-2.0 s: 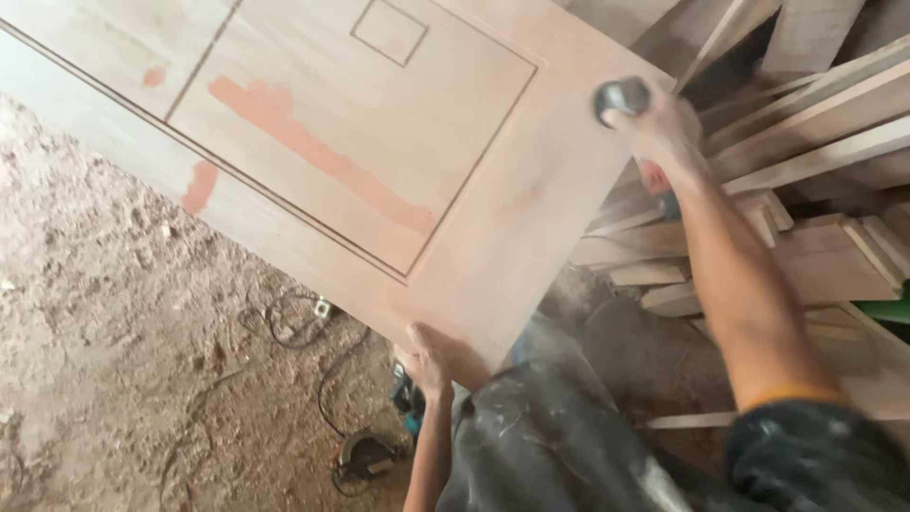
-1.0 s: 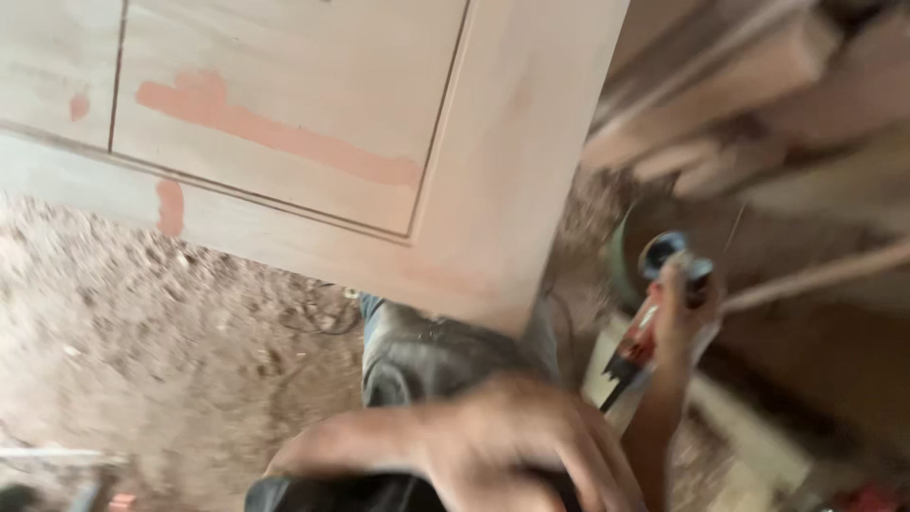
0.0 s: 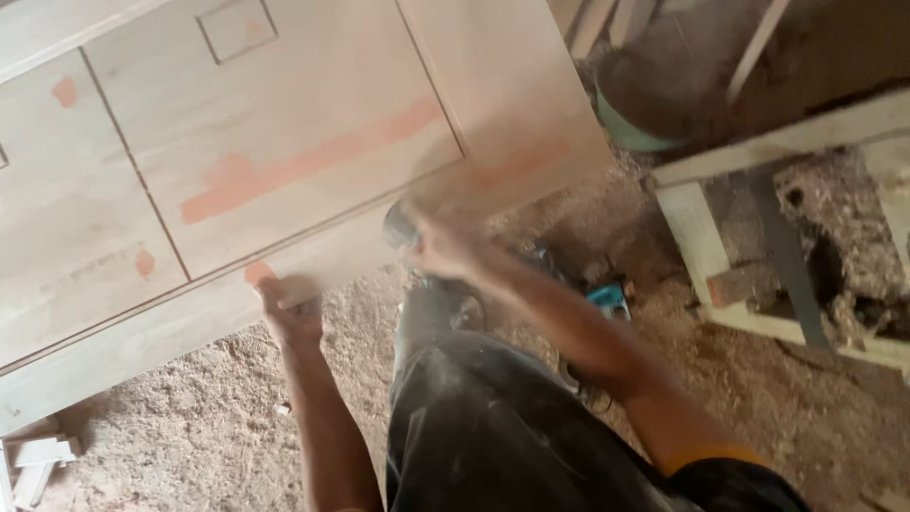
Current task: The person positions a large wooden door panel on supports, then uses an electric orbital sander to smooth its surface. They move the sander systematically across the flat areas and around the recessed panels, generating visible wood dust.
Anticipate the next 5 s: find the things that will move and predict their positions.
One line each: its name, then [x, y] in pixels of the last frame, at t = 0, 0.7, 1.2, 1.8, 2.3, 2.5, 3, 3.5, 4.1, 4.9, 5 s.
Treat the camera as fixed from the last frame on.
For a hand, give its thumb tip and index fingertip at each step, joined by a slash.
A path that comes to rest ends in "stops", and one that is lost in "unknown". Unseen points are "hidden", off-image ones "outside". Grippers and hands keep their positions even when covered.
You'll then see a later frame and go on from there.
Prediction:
red handheld electric disc sander: [407, 229] [431, 187] [485, 166] [485, 160] [606, 129] [514, 176] [614, 151] [402, 236] [192, 313] [448, 209] [413, 214]
left hand: [254, 287]/[276, 275] [263, 281]/[281, 272] [264, 276]/[287, 286] [254, 280]/[281, 271] [253, 280]/[279, 269] [252, 283]/[276, 270] [256, 281]/[284, 270] [172, 333]/[207, 304] [62, 370]/[81, 362] [60, 364]/[88, 356] [59, 363]/[90, 356]
right hand: [399, 249]/[407, 209] [425, 210]/[437, 160] [477, 188]/[496, 145] [483, 183]/[497, 144] [579, 150]/[606, 106] [503, 200]/[526, 157] [591, 171]/[618, 132] [393, 258]/[417, 210] [194, 339]/[194, 283] [419, 221]/[455, 193] [391, 223]/[427, 197]

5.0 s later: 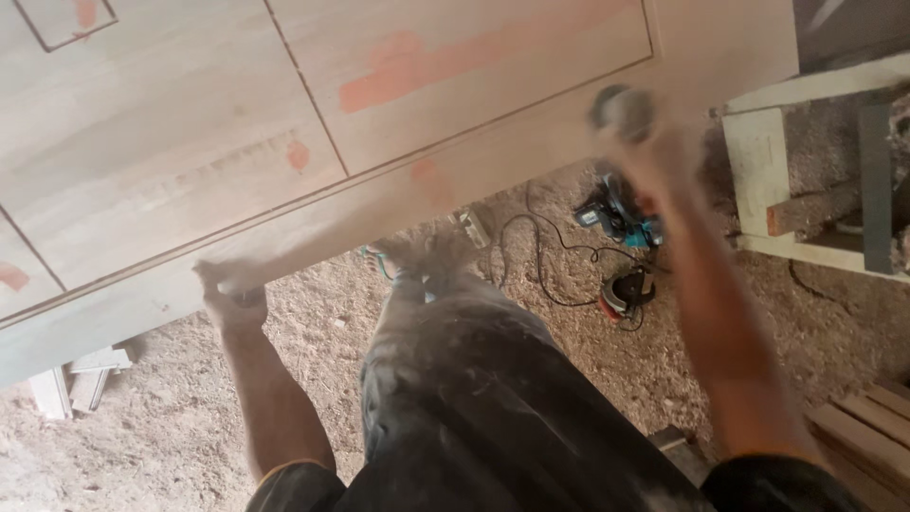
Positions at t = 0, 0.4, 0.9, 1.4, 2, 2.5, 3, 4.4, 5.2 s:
red handheld electric disc sander: [626, 117] [396, 206] [568, 124] [538, 121] [283, 233] [211, 254] [404, 178] [228, 246] [5, 339]
left hand: [193, 266]/[220, 260] [193, 267]/[216, 260] [194, 267]/[220, 257] [193, 264]/[216, 256] [77, 333]/[120, 299] [61, 329]/[85, 316] [55, 327]/[84, 313] outside/[1, 349] outside/[4, 346]
right hand: [605, 125]/[636, 99] [396, 227]/[406, 178] [557, 147]/[580, 111] [527, 145]/[559, 109] [271, 254]/[284, 203] [216, 282]/[218, 235] [395, 203]/[420, 152] [219, 267]/[239, 220] [13, 362]/[8, 311]

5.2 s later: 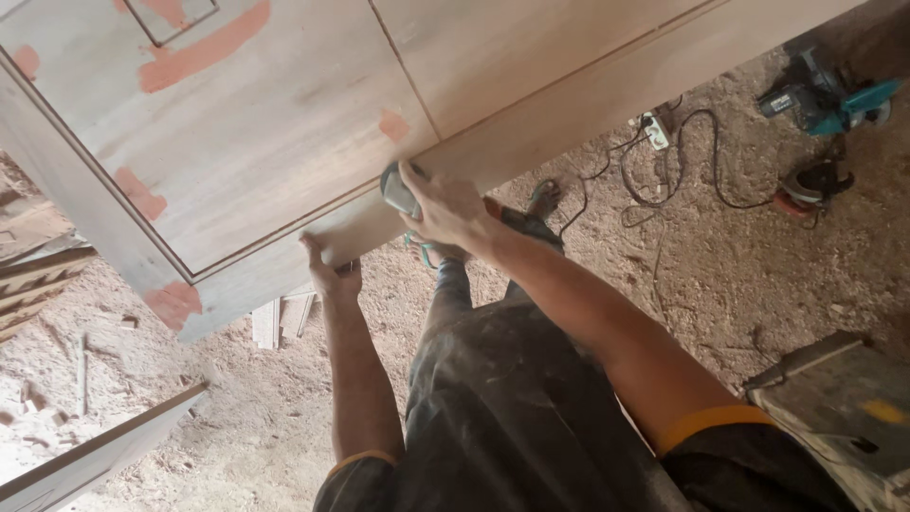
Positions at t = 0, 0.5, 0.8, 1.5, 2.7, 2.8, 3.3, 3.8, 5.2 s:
red handheld electric disc sander: [404, 191] [580, 95] [733, 18] [707, 43] [627, 117] [680, 96] outside [689, 31] [208, 286]
left hand: [299, 240]/[321, 237] [300, 233]/[320, 229] [302, 238]/[326, 242] [319, 224]/[340, 222] [331, 224]/[348, 217] [332, 222]/[348, 217] [330, 223]/[345, 215] [325, 226]/[341, 220] [179, 345]/[227, 305]
right hand: [409, 215]/[407, 161] [574, 120]/[601, 68] [712, 46]/[750, 0] [695, 66]/[724, 26] [611, 141]/[645, 96] [661, 117]/[696, 78] outside [676, 37]/[703, 16] [214, 304]/[205, 259]

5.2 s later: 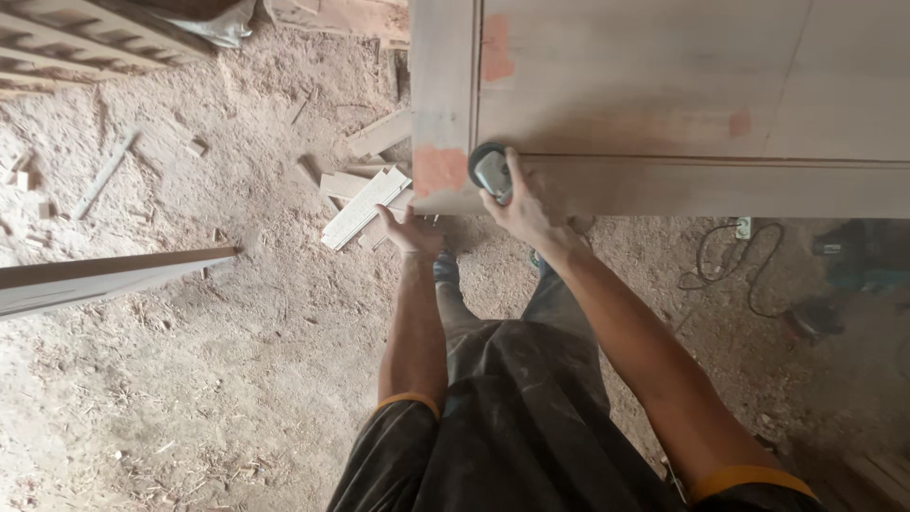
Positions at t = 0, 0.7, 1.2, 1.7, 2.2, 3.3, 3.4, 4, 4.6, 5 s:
red handheld electric disc sander: [493, 174] [445, 170] [562, 180] [721, 183] [863, 202] [446, 169] [439, 170] [489, 198] [437, 203] [584, 214]
left hand: [375, 210]/[418, 193] [376, 211]/[423, 194] [396, 182]/[410, 176] [399, 178]/[395, 179] [402, 173]/[410, 179] [371, 207]/[418, 191] [372, 206]/[421, 190] [375, 202]/[411, 201] [375, 204]/[419, 193] [382, 190]/[412, 191]
right hand: [486, 193]/[512, 147] [444, 195]/[460, 143] [553, 201]/[584, 159] [707, 197]/[750, 171] [840, 201]/[887, 193] [442, 192]/[468, 146] [435, 195]/[460, 149] [481, 217]/[512, 184] [431, 223]/[459, 181] [568, 230]/[607, 200]

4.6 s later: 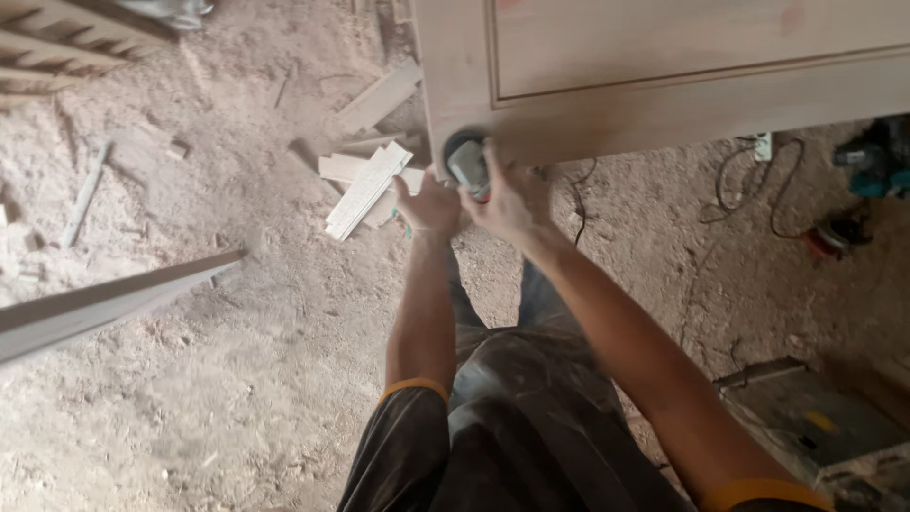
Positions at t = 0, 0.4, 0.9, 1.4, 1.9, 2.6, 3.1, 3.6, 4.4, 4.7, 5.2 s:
red handheld electric disc sander: [469, 165] [632, 152] [809, 122] outside [831, 102] [806, 81] [620, 104] [450, 102] outside outside [440, 111]
left hand: [393, 179]/[439, 159] [401, 162]/[431, 158] [428, 149]/[432, 138] [419, 142]/[421, 138] [408, 147]/[421, 143] [409, 158]/[415, 151] [406, 184]/[439, 163] [412, 183]/[443, 156] [438, 154]/[434, 175] [428, 157]/[432, 160] [416, 197]/[428, 160]
right hand: [465, 189]/[491, 136] [616, 172]/[656, 132] [788, 132]/[829, 114] outside [820, 111]/[845, 89] [785, 96]/[813, 73] [616, 128]/[630, 87] [468, 125]/[447, 63] outside outside [476, 120]/[424, 81]

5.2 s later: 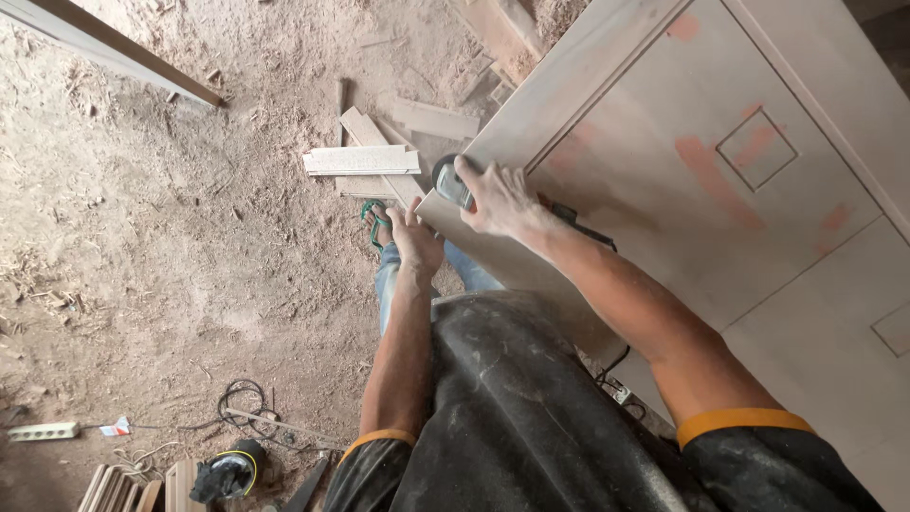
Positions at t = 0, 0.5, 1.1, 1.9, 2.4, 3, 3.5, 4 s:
red handheld electric disc sander: [455, 182] [540, 120] [556, 131] outside [582, 71] outside outside outside
left hand: [388, 210]/[420, 196] [391, 208]/[418, 197] [415, 202]/[422, 194] [441, 205]/[421, 182] [443, 205]/[428, 185] [474, 209]/[422, 175] [478, 203]/[424, 172] [502, 180]/[445, 147]
right hand: [470, 210]/[464, 156] [535, 157]/[551, 97] [557, 161]/[578, 102] outside [584, 106]/[607, 51] [648, 27]/outside outside [643, 16]/outside

